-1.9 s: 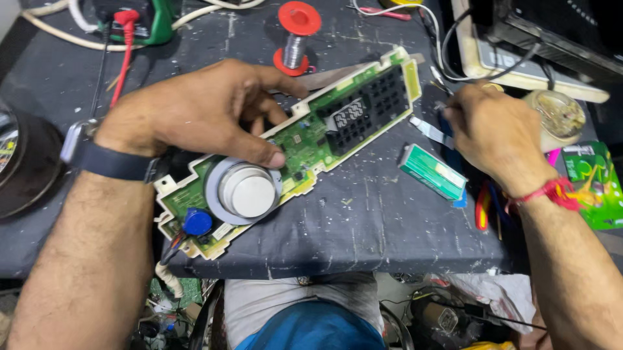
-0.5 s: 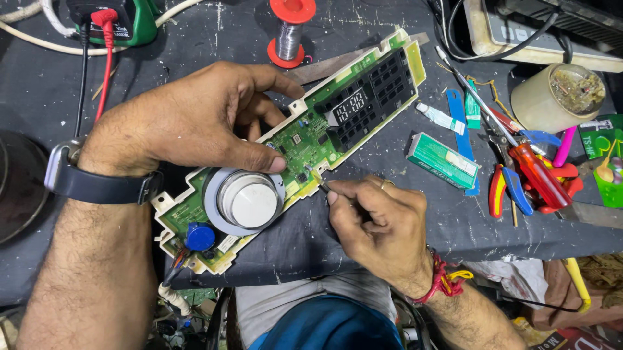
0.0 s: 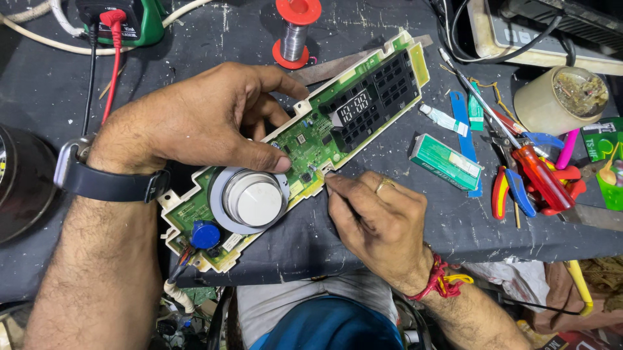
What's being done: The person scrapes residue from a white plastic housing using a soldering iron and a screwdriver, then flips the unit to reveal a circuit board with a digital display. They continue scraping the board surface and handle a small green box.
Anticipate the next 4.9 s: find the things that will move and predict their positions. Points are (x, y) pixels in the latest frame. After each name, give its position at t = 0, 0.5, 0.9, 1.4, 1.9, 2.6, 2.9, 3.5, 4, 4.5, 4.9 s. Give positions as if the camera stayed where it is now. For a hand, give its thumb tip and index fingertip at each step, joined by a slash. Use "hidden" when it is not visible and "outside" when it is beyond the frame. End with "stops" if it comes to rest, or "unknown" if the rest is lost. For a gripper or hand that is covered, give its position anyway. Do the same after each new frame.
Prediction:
green circuit board in white housing with dial and display: (300, 151) (295, 154) (300, 152) (304, 149) (302, 152) (295, 164) (289, 165) (290, 166) (288, 168) (298, 159) (304, 158)
small steel scalpel blade: (322, 177) (320, 184) (322, 179) (321, 178) (323, 178) (354, 204) stops
left hand: (283, 170)/(310, 104) (282, 173)/(310, 104) (285, 172)/(310, 103) (289, 171)/(312, 103) (286, 171)/(310, 103) (285, 175)/(302, 110) (276, 176)/(298, 114) (279, 177)/(296, 109) (286, 174)/(290, 116) (308, 180)/(291, 109) (309, 190)/(291, 116)
right hand: (334, 189)/(330, 177) (333, 198)/(328, 187) (333, 194)/(330, 182) (334, 196)/(330, 184) (332, 195)/(327, 184) (376, 185)/(377, 176) (327, 212)/(307, 190) (327, 210)/(309, 190) (348, 193)/(345, 173) (410, 192)/(419, 201) (411, 195)/(426, 189)

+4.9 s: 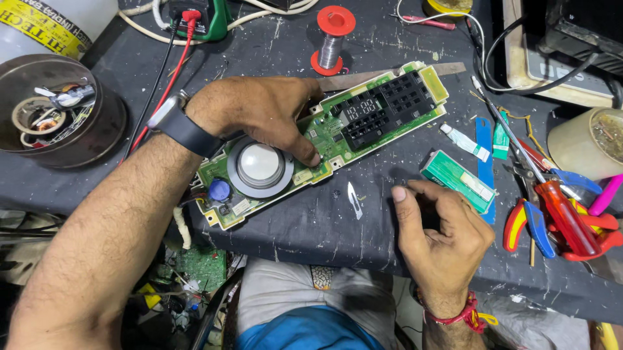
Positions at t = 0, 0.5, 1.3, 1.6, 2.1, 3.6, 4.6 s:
green circuit board in white housing with dial and display: (313, 142) (317, 142) (310, 143) (300, 141) stops
left hand: (309, 166)/(311, 107) (315, 167)/(311, 101) (307, 134)/(313, 92) (300, 139)/(310, 88) (294, 145)/(302, 74) (305, 110)/(311, 74) (306, 107)/(318, 66)
right hand: (401, 188)/(416, 185) (402, 191)/(418, 187) (349, 181)/(353, 172) (310, 165)/(314, 155) (312, 160)/(325, 161) (328, 173)/(305, 148) (336, 170)/(314, 148)

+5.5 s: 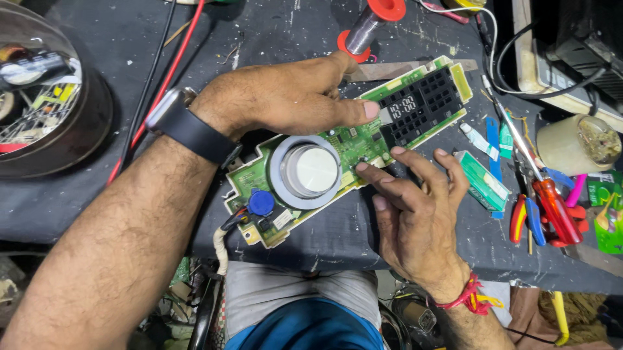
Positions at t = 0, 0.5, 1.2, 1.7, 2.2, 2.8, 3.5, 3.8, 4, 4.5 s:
left hand: (374, 115)/(349, 70) (372, 117)/(341, 68) (370, 112)/(341, 77) (370, 113)/(344, 78) (370, 111)/(342, 79) (376, 114)/(345, 71) (372, 109)/(352, 60) (373, 109)/(359, 57) stops
right hand: (378, 191)/(387, 181) (375, 188)/(383, 182) (372, 187)/(380, 176) (371, 190)/(381, 182) (263, 296)/(265, 232) (264, 291)/(265, 233) (344, 230)/(378, 169) (338, 231)/(364, 171) (337, 231)/(361, 174) (362, 220)/(401, 161)

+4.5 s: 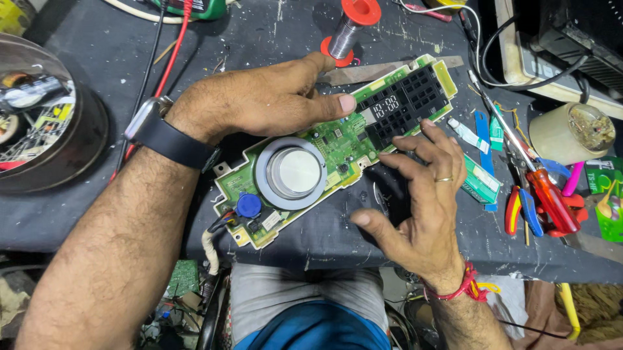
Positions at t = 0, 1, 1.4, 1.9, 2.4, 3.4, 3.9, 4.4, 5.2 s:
green circuit board in white housing with dial and display: (334, 151) (334, 125) (334, 125) (333, 119) (331, 96) (345, 105) (334, 106) stops
left hand: (349, 107)/(335, 62) outside (215, 273)/(131, 174) (243, 217)/(191, 87) (224, 171)/(175, 25) (351, 183)/(343, 121) (347, 174)/(341, 125) stops
right hand: (347, 218)/(382, 158) (480, 205)/(481, 212) (477, 212)/(476, 217) (473, 218)/(486, 222) (470, 212)/(479, 214) (469, 216)/(483, 219) (459, 224)/(471, 226) (456, 228)/(461, 230) (453, 228)/(459, 230)

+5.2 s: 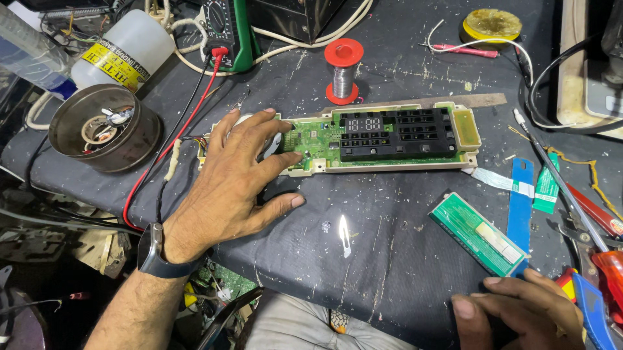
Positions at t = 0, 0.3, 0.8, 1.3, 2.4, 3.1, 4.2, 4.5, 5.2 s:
small green cardboard box: (478, 235) (478, 235) (478, 235) (478, 235) (478, 235) (478, 235) (481, 264) (469, 268) (433, 263)
left hand: (303, 203)/(299, 158) (303, 204)/(300, 160) (284, 178)/(272, 153) (227, 270)/(217, 280) (272, 278)/(269, 267) (331, 292)/(322, 277) (424, 273)/(426, 242) (411, 273)/(416, 248) (408, 268)/(425, 240)
right hand: (462, 297)/(473, 302) (462, 294)/(473, 300) (465, 286)/(480, 296) (360, 266)/(373, 261) outside (498, 283)/(601, 258) (537, 307)/(556, 262) (520, 286)/(537, 252) (426, 274)/(463, 256)

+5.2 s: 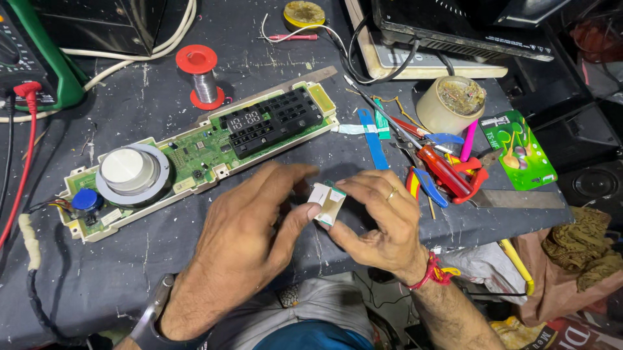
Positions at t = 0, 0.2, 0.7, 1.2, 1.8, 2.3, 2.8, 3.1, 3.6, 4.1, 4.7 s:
small green cardboard box: (327, 203) (334, 208) (327, 211) (326, 190) (330, 184) (333, 187) (329, 188) (331, 188) (331, 186) (334, 184) (339, 185)
small white glue tube: (355, 128) (355, 128) (355, 128) (355, 128) (369, 116) (350, 182) (334, 195) (335, 197) (335, 195) (338, 194) hidden
small green glue tube: (382, 121) (382, 121) (382, 121) (382, 121) (382, 121) (382, 121) (382, 121) (379, 107) (380, 105) (382, 103) (371, 177)
left hand: (312, 211)/(314, 183) (310, 226)/(334, 183) (320, 211)/(344, 177) (343, 222)/(342, 170) (348, 221)/(337, 161) (348, 216)/(340, 161) stops
right hand: (326, 215)/(343, 186) (332, 213)/(347, 185) (331, 217)/(347, 184) (345, 219)/(350, 164) (366, 136)/(364, 106) (358, 189)/(360, 173) (385, 124)/(389, 119) (378, 116)/(393, 113) (388, 115)/(376, 105) (393, 104)/(391, 101) (354, 176)/(356, 167)

